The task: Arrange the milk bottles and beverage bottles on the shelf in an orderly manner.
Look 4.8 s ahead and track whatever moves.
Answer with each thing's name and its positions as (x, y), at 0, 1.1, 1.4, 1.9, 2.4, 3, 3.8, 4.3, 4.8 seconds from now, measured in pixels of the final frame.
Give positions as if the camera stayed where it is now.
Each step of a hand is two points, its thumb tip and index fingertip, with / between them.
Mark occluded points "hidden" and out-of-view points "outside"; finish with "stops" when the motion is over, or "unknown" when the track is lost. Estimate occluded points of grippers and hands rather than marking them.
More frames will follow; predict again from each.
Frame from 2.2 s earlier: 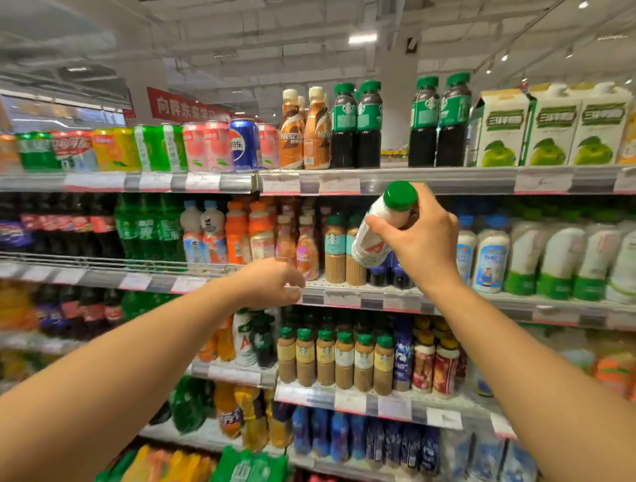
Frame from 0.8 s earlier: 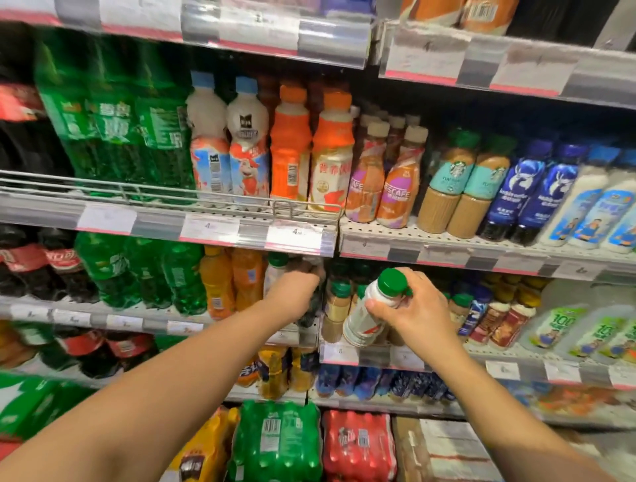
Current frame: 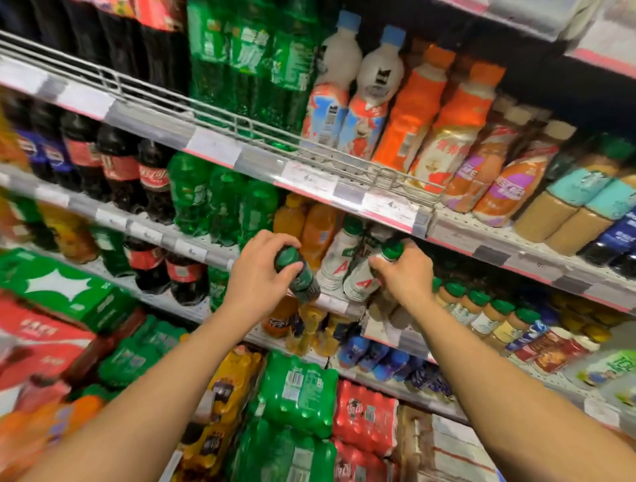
Starbucks black coffee bottle: (297, 274) (363, 312) (465, 331) (605, 308) outside outside outside stops
left hand: (300, 265)/(298, 247) (380, 279)/(372, 260) (488, 282)/(461, 272) outside outside outside outside outside outside
right hand: (371, 257)/(394, 251) (397, 308)/(394, 286) (455, 346)/(451, 306) (600, 312)/(594, 284) outside outside outside outside outside

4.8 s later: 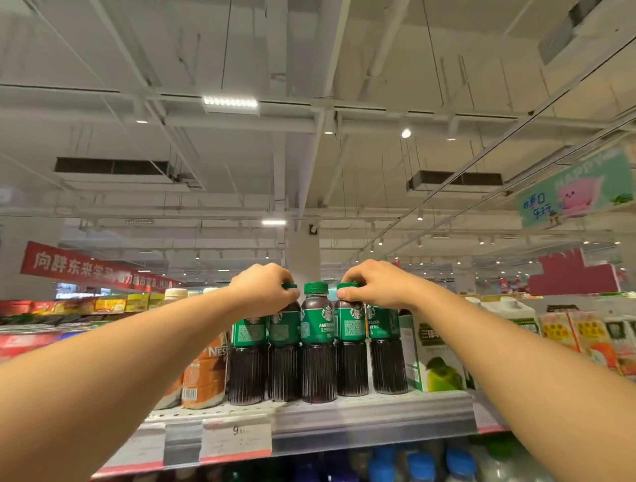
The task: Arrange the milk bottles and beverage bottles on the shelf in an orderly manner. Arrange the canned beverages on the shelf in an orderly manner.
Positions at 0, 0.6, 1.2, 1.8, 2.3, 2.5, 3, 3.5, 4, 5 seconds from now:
left hand: (299, 290)/(293, 290) (295, 288)/(293, 283) (250, 291)/(261, 288) (254, 291)/(266, 288) (263, 304)/(270, 274) (255, 318)/(267, 283) (161, 455)/(175, 453) unknown
right hand: (335, 293)/(343, 292) (339, 285)/(338, 275) (366, 291)/(367, 287) (364, 291)/(363, 288) (361, 295)/(368, 276) (371, 301)/(377, 262) (267, 449)/(268, 422) unknown

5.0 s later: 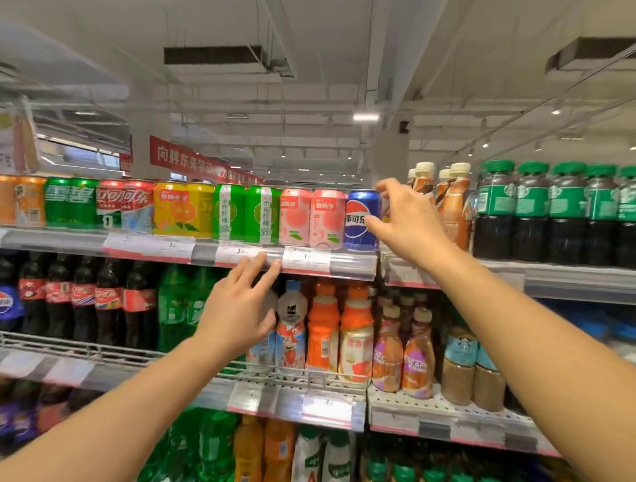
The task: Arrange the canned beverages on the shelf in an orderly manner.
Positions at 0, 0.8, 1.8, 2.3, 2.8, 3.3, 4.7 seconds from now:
blue Pepsi can: (362, 221) (365, 208) outside outside outside outside outside
left hand: (273, 315)/(275, 265) (265, 306)/(278, 255) outside outside outside outside outside
right hand: (364, 215)/(376, 188) (344, 221)/(385, 185) outside outside outside outside outside

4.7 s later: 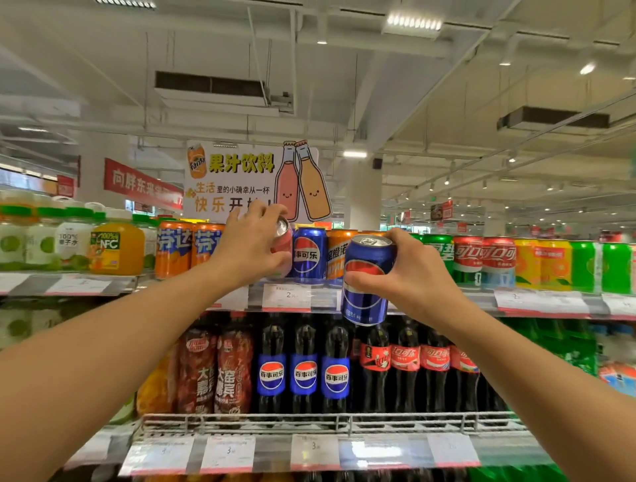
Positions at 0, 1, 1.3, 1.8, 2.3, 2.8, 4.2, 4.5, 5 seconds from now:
blue Pepsi can: (368, 280) (266, 248) (270, 253) (273, 254) (271, 248) (271, 248) hidden hidden hidden
pink peach drink can: (280, 248) (162, 248) (172, 258) (182, 270) (219, 288) (320, 324) outside outside outside
left hand: (292, 255)/(286, 211) (183, 271)/(171, 198) (191, 280)/(182, 208) (201, 291)/(193, 220) (235, 276)/(217, 229) (345, 311)/(317, 274) outside outside outside/(622, 326)
right hand: (348, 279)/(373, 256) (257, 245)/(272, 212) (257, 247)/(277, 224) (268, 246)/(289, 239) (261, 280)/(256, 251) (309, 364)/(333, 323) outside outside outside

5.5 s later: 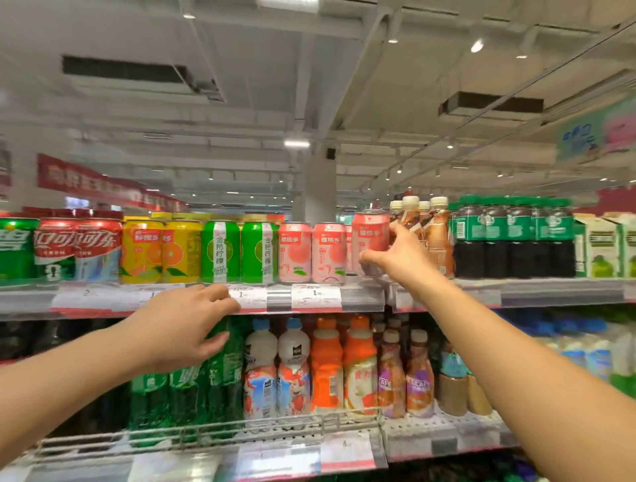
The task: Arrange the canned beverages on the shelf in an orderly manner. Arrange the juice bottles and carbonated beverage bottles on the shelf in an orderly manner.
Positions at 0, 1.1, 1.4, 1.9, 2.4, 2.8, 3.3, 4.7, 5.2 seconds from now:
pink peach drink can: (371, 244) (368, 259) (368, 259) (366, 253) (367, 255) (368, 253) (360, 263) stops
left hand: (242, 330)/(253, 302) (308, 243)/(307, 222) (307, 244)/(311, 222) (344, 242)/(333, 226) (343, 243)/(331, 232) (346, 257)/(347, 229) (275, 397)/(273, 371) outside/(166, 475) outside/(163, 473)
right hand: (359, 261)/(373, 238) (327, 236)/(337, 213) (320, 247)/(327, 226) (351, 231)/(355, 226) (351, 239)/(356, 227) (363, 252)/(373, 215) (347, 378)/(342, 368) outside outside

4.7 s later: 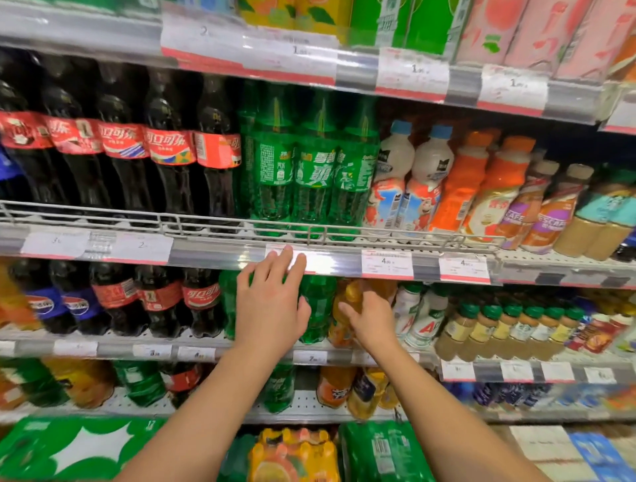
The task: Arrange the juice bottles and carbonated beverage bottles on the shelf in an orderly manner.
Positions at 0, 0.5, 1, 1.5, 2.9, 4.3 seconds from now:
orange juice bottle with yellow cap: (346, 314) (347, 330) (371, 406) outside hidden outside
left hand: (300, 300)/(297, 261) (300, 300)/(296, 259) (303, 372)/(305, 348) outside unknown
right hand: (341, 302)/(356, 307) (350, 336)/(354, 318) (377, 383)/(382, 366) outside outside outside

